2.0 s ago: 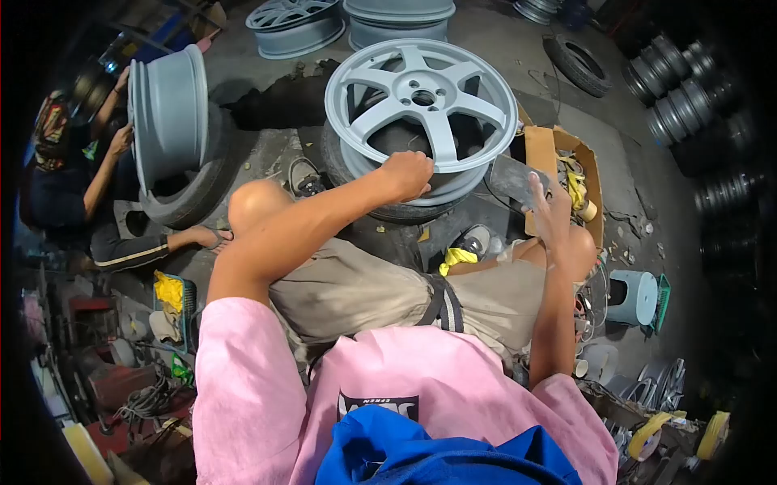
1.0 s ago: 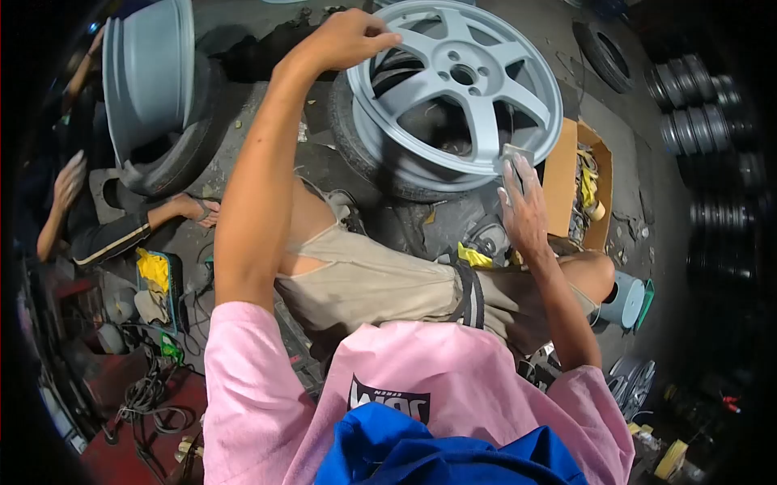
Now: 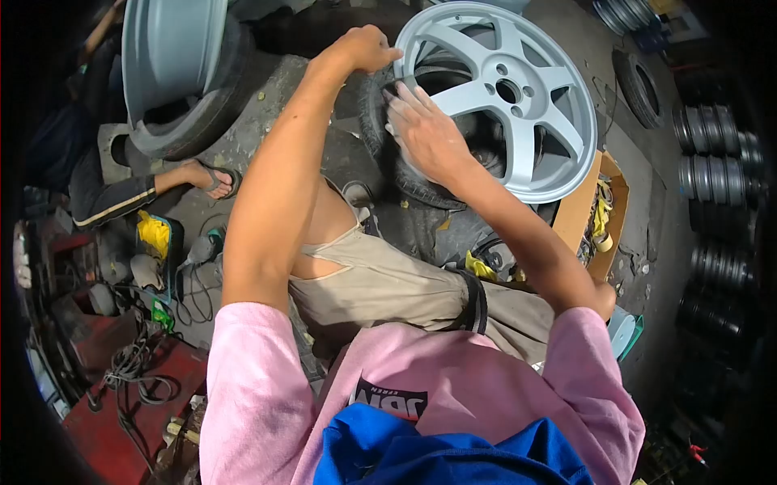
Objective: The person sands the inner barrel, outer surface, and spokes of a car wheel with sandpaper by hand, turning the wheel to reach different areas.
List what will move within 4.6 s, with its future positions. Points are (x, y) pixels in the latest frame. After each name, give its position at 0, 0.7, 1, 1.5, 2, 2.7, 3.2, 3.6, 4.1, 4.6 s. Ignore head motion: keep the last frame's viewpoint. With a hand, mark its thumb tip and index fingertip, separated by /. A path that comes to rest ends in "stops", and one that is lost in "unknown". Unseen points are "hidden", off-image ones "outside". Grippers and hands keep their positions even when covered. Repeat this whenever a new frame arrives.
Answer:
gray sandpaper sheet: (402, 89) (436, 153) (418, 127) (546, 186) (589, 152) (432, 5) outside (414, 121) (594, 147) (427, 3)
left hand: (403, 56)/(381, 59) (413, 67)/(390, 77) (414, 69)/(389, 79) (413, 39)/(387, 67) (407, 21)/(389, 46) (390, 19)/(398, 49) (354, 16)/(404, 35) (352, 18)/(386, 43) (408, 16)/(402, 40) (406, 19)/(396, 44)
right hand: (407, 139)/(397, 110) (458, 193)/(435, 165) (410, 175)/(409, 141) (527, 211)/(539, 187) (586, 154)/(593, 144) (430, 14)/(431, 11) (437, 6)/outside (416, 166)/(406, 133) (589, 151)/(594, 139) (420, 11)/(421, 10)

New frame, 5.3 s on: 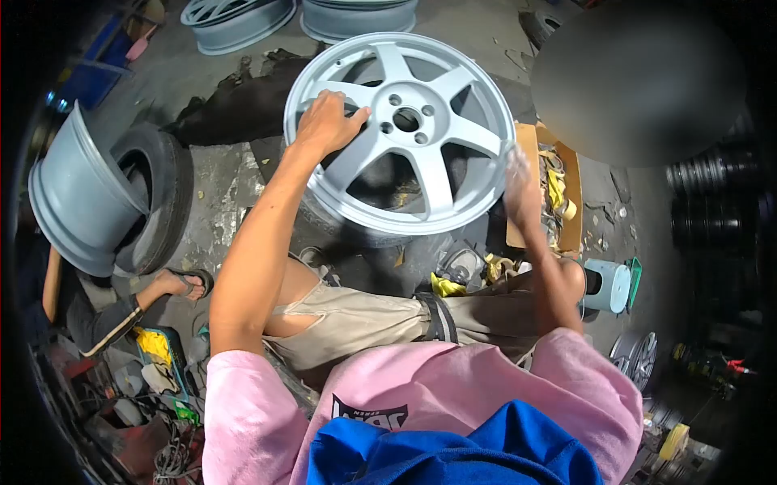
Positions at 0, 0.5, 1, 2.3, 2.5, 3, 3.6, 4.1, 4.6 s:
light gray six-spoke car wheel: (406, 122) (401, 122) (402, 121) (394, 126) (394, 111) (415, 130) (420, 138) (407, 129) (398, 135)
gray sandpaper sheet: (511, 155) (505, 216) (518, 176) (500, 125) (503, 121) (469, 144) (479, 183) (474, 196) (474, 196)
left hand: (367, 113)/(339, 100) (374, 170)/(344, 153) (367, 157)/(342, 148) (306, 97)/(287, 100) (304, 69)/(282, 70) (388, 76)/(367, 67) (412, 114)/(403, 79) (403, 176)/(392, 140) (400, 204)/(410, 167)
right hand: (510, 169)/(509, 150) (533, 233)/(528, 231) (540, 164)/(545, 163) (506, 127)/(506, 130) (513, 124)/(507, 128) (494, 143)/(494, 143) (486, 200)/(493, 190) (558, 193)/(555, 188) (463, 320)/(462, 320)

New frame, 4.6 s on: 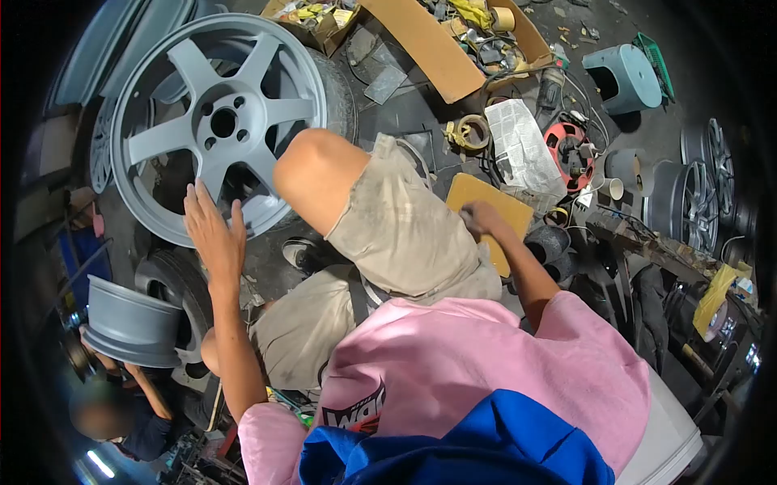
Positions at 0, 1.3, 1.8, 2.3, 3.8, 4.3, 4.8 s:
small folded sandpaper piece: hidden hidden hidden hidden (189, 204) (284, 195) (270, 212)
low stool with yellow-brown seat: (489, 218) (518, 211) hidden hidden hidden hidden hidden
left hand: (231, 203)/(201, 181) (369, 264)/(366, 261) (377, 277)/(386, 262) (383, 261)/(384, 253) (156, 190)/(176, 189) (101, 242)/(112, 240) (114, 225)/(124, 228)
right hand: (457, 214)/(462, 212) (456, 172)/(461, 163) (490, 158)/(488, 152) (410, 158)/(411, 153) (228, 199)/(195, 208) (293, 202)/(277, 201) (280, 211)/(269, 213)

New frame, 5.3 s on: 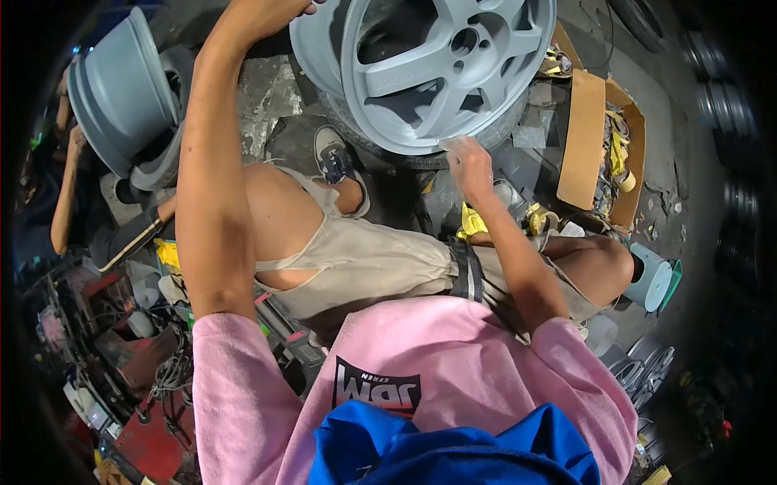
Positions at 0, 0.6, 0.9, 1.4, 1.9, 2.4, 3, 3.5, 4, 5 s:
small folded sandpaper piece: (449, 144) (387, 128) (426, 143) (421, 141) (411, 146) (398, 146) (370, 115) outside outside outside
left hand: outside outside outside outside outside outside outside outside (356, 3)/(333, 19) (346, 42)/(310, 42)
right hand: (443, 153)/(436, 144) (395, 135)/(391, 123) (420, 148)/(415, 142) (417, 146)/(412, 139) (405, 151)/(399, 138) (395, 155)/(389, 142) (357, 120)/(356, 105) outside outside (393, 5)/outside

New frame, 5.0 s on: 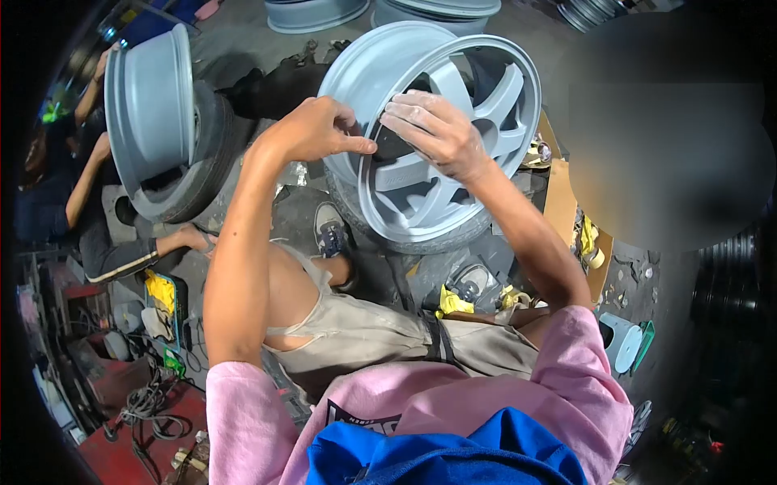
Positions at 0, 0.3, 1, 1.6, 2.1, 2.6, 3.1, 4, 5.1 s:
light gray six-spoke car wheel: (442, 139) (451, 134) (456, 143) (433, 112) (430, 120) (430, 124) (431, 136) (434, 137) (431, 129)
small folded sandpaper piece: (392, 109) (542, 100) (407, 96) (491, 200) (476, 203) (457, 206) (440, 213) (469, 199) (467, 211)
left hand: (371, 150)/(340, 140) (371, 146)/(346, 140) (378, 129)/(354, 127) (335, 76)/(320, 87) (340, 81)/(324, 88) (343, 86)/(326, 92) (364, 104)/(339, 112) (355, 98)/(341, 91) (341, 87)/(331, 87)
right hand: (414, 123)/(393, 108) (532, 101)/(535, 94) (426, 109)/(413, 98) (486, 191)/(487, 189) (475, 212)/(467, 199) (460, 220)/(451, 208) (444, 217)/(440, 214) (463, 217)/(458, 210) (471, 222)/(462, 211)

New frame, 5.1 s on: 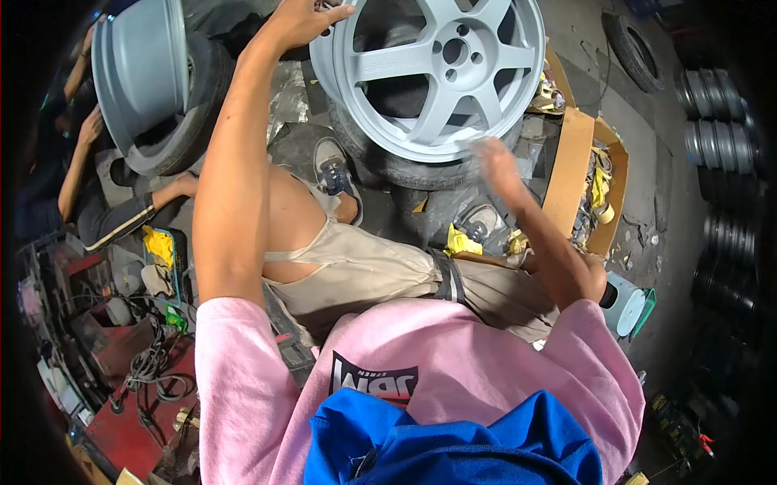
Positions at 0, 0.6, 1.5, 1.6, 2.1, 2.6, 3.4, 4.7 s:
light gray six-spoke car wheel: (444, 55) (453, 62) (451, 73) (450, 73) (457, 68) (475, 73) (462, 67) (464, 70)
small folded sandpaper piece: (478, 145) (380, 131) (509, 138) (505, 135) (502, 125) (476, 158) (514, 162) (471, 178)
left hand: (346, 10)/(335, 12) (356, 15)/(344, 22) (386, 138)/(357, 139) (388, 151)/(368, 152) (395, 138)/(370, 160) (405, 27)/(366, 35) outside outside
right hand: (483, 158)/(473, 145) (377, 142)/(375, 132) (508, 139)/(507, 132) (504, 136)/(504, 130) (506, 119)/(498, 117) (475, 149)/(462, 153) (519, 169)/(514, 156) (474, 184)/(466, 171)

